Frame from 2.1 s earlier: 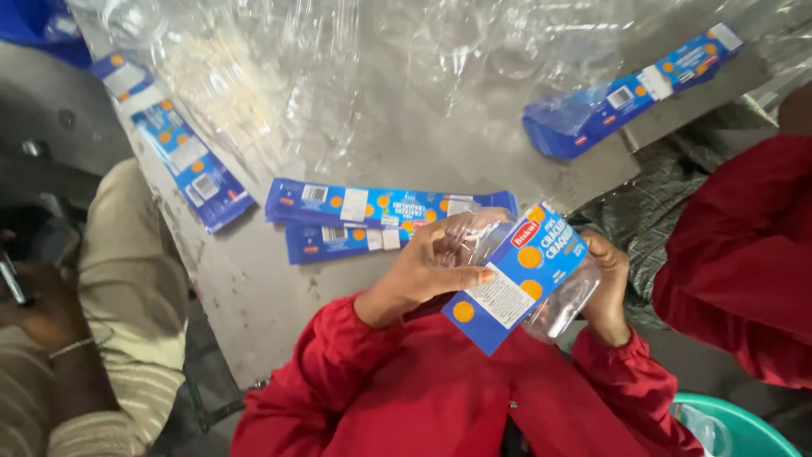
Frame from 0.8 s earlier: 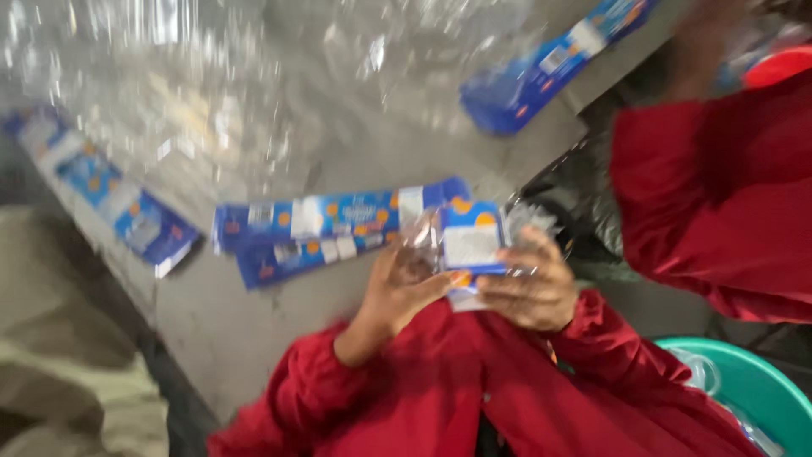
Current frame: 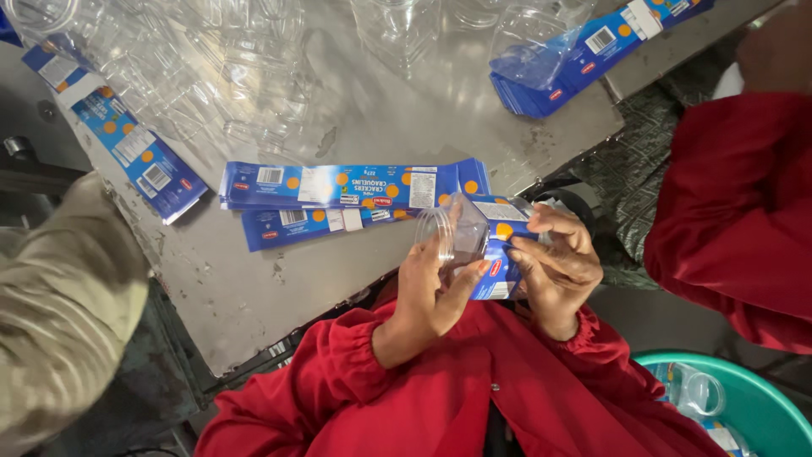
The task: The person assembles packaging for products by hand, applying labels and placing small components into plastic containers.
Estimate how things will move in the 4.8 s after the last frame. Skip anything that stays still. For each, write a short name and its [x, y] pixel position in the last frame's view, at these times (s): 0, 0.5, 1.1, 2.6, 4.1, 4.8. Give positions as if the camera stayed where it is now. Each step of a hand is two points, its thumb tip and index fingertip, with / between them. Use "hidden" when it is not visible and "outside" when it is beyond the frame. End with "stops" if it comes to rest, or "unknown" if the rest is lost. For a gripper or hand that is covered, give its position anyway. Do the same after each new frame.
clear plastic jar: [482, 245] [598, 279] hidden hidden hidden hidden
blue cracker label: [500, 244] [588, 276] hidden hidden hidden hidden
blue cracker label: [351, 185] [351, 185] [370, 179] [473, 208] [423, 203] [433, 205]
blue cracker label: hidden hidden [296, 191] [306, 166] stops
left hand: [484, 268]/[459, 201] [463, 238]/[463, 215] [425, 203]/[421, 199] [443, 242]/[448, 228] [399, 184]/[398, 165] [372, 212]/[364, 190]
right hand: [504, 250]/[518, 233] [611, 298]/[622, 256] [453, 212]/[456, 184] [455, 233]/[456, 222] [443, 227]/[442, 224] [511, 217]/[510, 215]

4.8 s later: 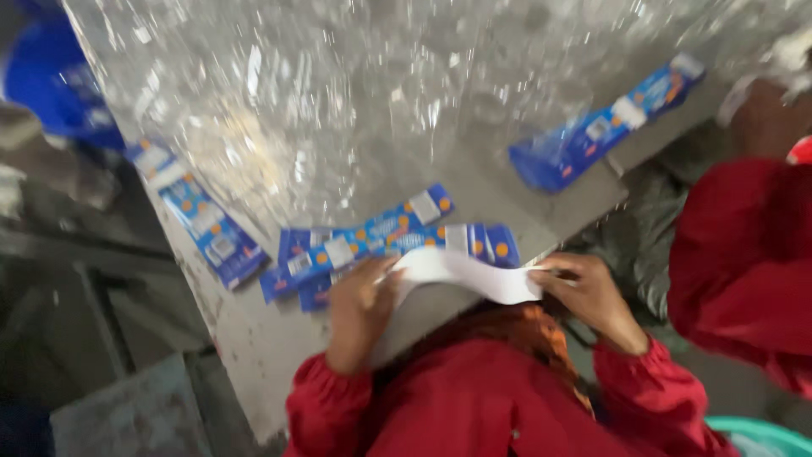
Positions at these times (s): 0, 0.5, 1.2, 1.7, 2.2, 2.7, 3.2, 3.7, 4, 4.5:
blue cracker label: [463, 270] [399, 327] [418, 288] [522, 303] [601, 284] [494, 345] [510, 305] [492, 263] [499, 275] [507, 284]
clear plastic jar: [317, 178] [317, 178] [317, 178] [317, 178] [411, 250] [461, 331] [511, 301] [480, 257] [486, 278] [482, 288]
left hand: [410, 278]/[402, 260] [453, 307]/[456, 295] [402, 279]/[402, 272] [419, 266]/[388, 244] [403, 257]/[392, 270] [458, 346]/[472, 309] [479, 310]/[484, 262] [468, 258]/[452, 225] [481, 301]/[460, 249] [494, 311]/[474, 260]
right hand: [533, 281]/[532, 280] [461, 304]/[461, 291] [564, 274]/[572, 280] [554, 295]/[546, 286] [629, 278]/[630, 277] [506, 316]/[511, 309] [565, 277]/[560, 277] [490, 331]/[492, 331] [506, 330]/[507, 322] [520, 294]/[544, 264]

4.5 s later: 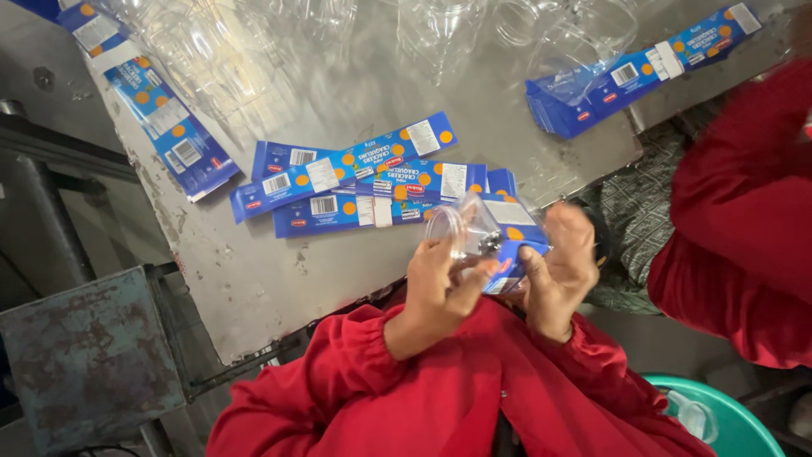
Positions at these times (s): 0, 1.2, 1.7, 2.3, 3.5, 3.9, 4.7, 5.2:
blue cracker label: [344, 168] [362, 156] [591, 127] [497, 234] [485, 249] [508, 236] [480, 291] [460, 267]
left hand: [493, 266]/[479, 208] [443, 190]/[446, 189] [431, 217]/[432, 178] [460, 259]/[462, 258] [454, 242]/[453, 235] [448, 241]/[438, 206] [465, 275]/[470, 262] [447, 254]/[448, 253]
right hand: [521, 250]/[553, 221] [508, 219]/[520, 184] [602, 218]/[598, 216] [468, 252]/[464, 252] [539, 235]/[528, 228] [501, 248]/[495, 252] [479, 266]/[477, 264] [474, 250]/[469, 242]

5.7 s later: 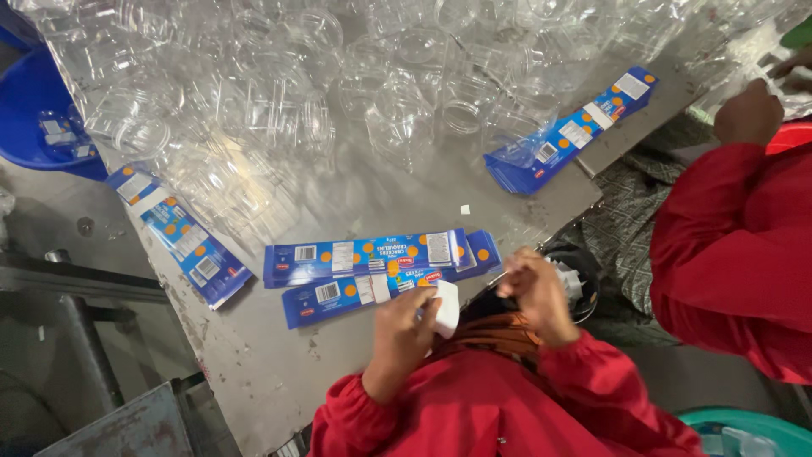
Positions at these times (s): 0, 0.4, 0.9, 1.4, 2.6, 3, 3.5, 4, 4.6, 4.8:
blue cracker label: [444, 308] [454, 326] [453, 308] [453, 301] [448, 300] [432, 272] [535, 278] [573, 311] [458, 340] [483, 314]
clear plastic jar: [400, 121] [400, 121] [400, 121] [400, 121] [400, 121] [400, 121] [397, 131] [451, 320] [451, 332] [476, 313]
left hand: [438, 303]/[435, 293] [454, 312]/[453, 310] [446, 300]/[446, 292] [444, 298]/[444, 291] [440, 295]/[439, 282] [421, 262]/[421, 256] [426, 159]/[400, 116] [449, 299]/[438, 301] [436, 342]/[451, 297] [443, 322]/[450, 270]
right hand: [519, 264]/[516, 272] [465, 310]/[467, 293] [490, 294]/[485, 284] [496, 272]/[491, 278] [548, 266]/[544, 272] [499, 316]/[519, 297] [570, 294]/[569, 286] [591, 294]/[588, 288] [532, 319]/[535, 298] [517, 313]/[518, 297]

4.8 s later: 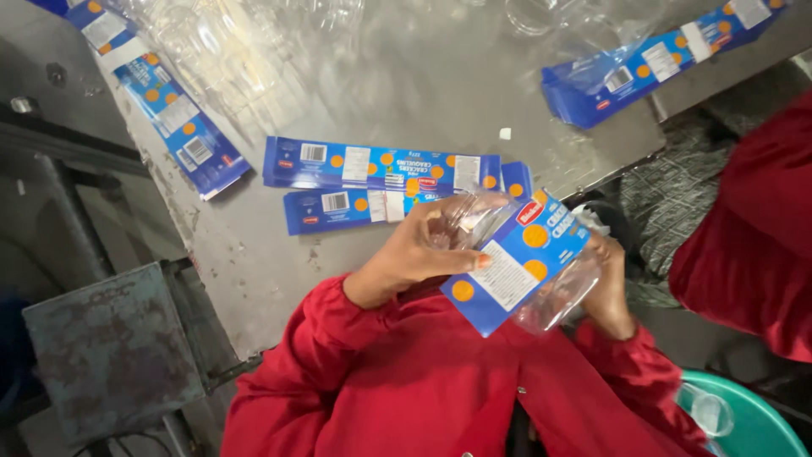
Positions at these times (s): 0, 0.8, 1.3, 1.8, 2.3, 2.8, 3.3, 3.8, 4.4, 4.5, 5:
blue cracker label: [520, 260] [530, 227] [541, 248] [650, 283] hidden hidden hidden hidden hidden hidden hidden
clear plastic jar: [523, 260] [523, 225] [528, 244] [673, 280] hidden hidden hidden hidden hidden hidden hidden
blue cracker label: [381, 168] [381, 168] [381, 168] [381, 168] [401, 167] [386, 172] [527, 172] [502, 201] [444, 219] [445, 219] [452, 220]
left hand: [485, 263]/[506, 205] [505, 243]/[494, 180] [517, 265]/[498, 210] [504, 223]/[508, 191] [461, 189]/[461, 188] [457, 205]/[458, 198] [465, 205]/[464, 172] [480, 249]/[472, 241] [449, 240]/[455, 240] [446, 231]/[453, 229] [439, 227]/[436, 228]
right hand: [549, 265]/[555, 249] [521, 282]/[526, 277] [543, 259]/[555, 245] [666, 315]/[691, 257] [580, 285]/[595, 287] [494, 210]/[491, 200] [647, 163]/[642, 163] [499, 230]/[493, 235] [474, 219]/[474, 229] [516, 201]/[511, 212] [462, 270]/[465, 230]

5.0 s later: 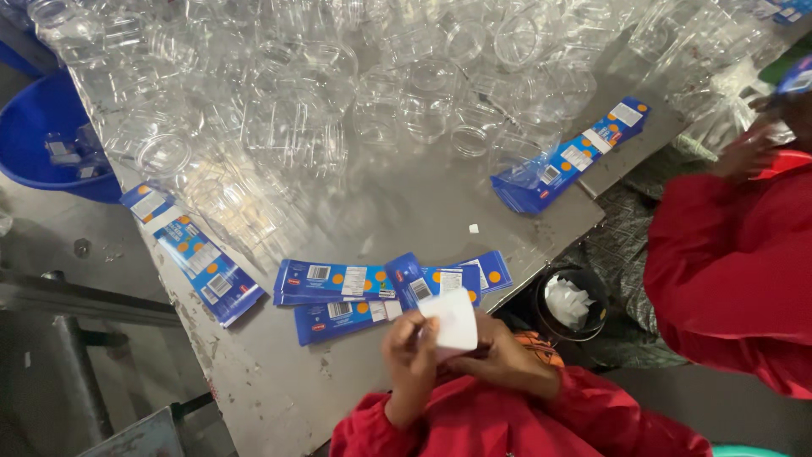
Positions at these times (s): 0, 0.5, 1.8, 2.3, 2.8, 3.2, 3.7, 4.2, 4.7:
blue cracker label: [438, 314] [482, 376] [448, 343] [459, 328] [456, 324] [411, 306] [510, 303] [507, 303] [539, 297]
clear plastic jar: [296, 133] [296, 133] [296, 133] [296, 133] [296, 133] [296, 133] [296, 133] [273, 128] [399, 299]
left hand: [429, 322]/[426, 324] [472, 356]/[466, 348] [444, 333]/[444, 331] [449, 320]/[449, 307] [445, 321]/[445, 310] [388, 300]/[390, 296] [410, 284]/[396, 258] [306, 164]/[297, 84] [425, 301]/[409, 242]
right hand: [457, 356]/[450, 319] [472, 371]/[478, 359] [465, 328]/[463, 321] [492, 300]/[487, 299] [512, 286]/[511, 293] [546, 293]/[553, 297] [529, 289]/[523, 285] [540, 293]/[534, 286] [578, 292]/[573, 282]

